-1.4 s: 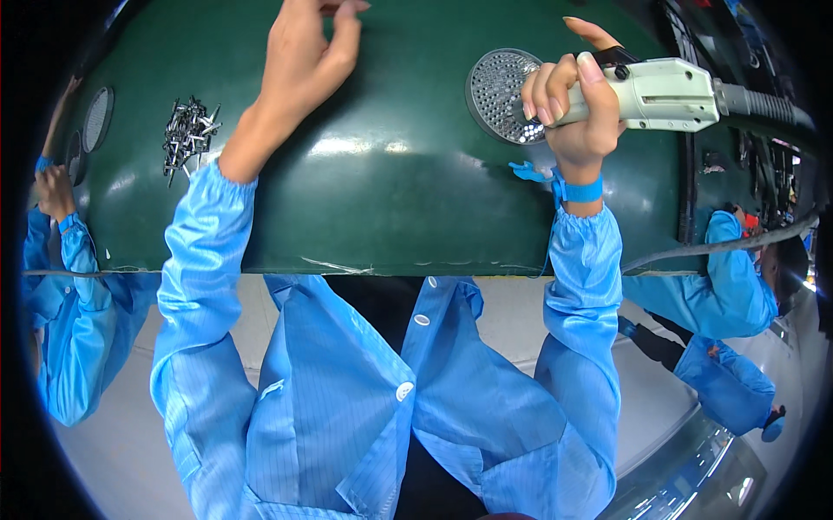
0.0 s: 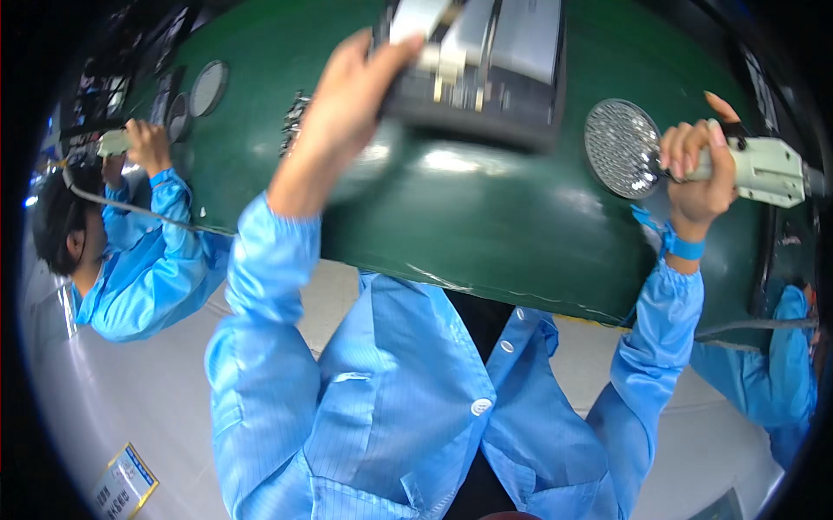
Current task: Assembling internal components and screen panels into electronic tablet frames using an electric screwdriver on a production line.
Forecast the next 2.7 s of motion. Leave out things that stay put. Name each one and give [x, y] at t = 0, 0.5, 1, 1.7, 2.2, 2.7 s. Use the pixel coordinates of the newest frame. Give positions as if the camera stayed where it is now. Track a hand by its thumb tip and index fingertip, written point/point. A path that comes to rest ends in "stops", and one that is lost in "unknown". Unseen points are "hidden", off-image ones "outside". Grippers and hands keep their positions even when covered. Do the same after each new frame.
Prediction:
black tablet frame with silver panel: [474, 58] [474, 179] stops
small black and silver component: hidden hidden [292, 82] [297, 54] [408, 35] [432, 53]
left hand: [419, 42]/[430, 42] [302, 124]/[293, 118] [294, 79]/[288, 77] [290, 56]/[288, 44] [404, 44]/[402, 30] [425, 57]/[429, 49]

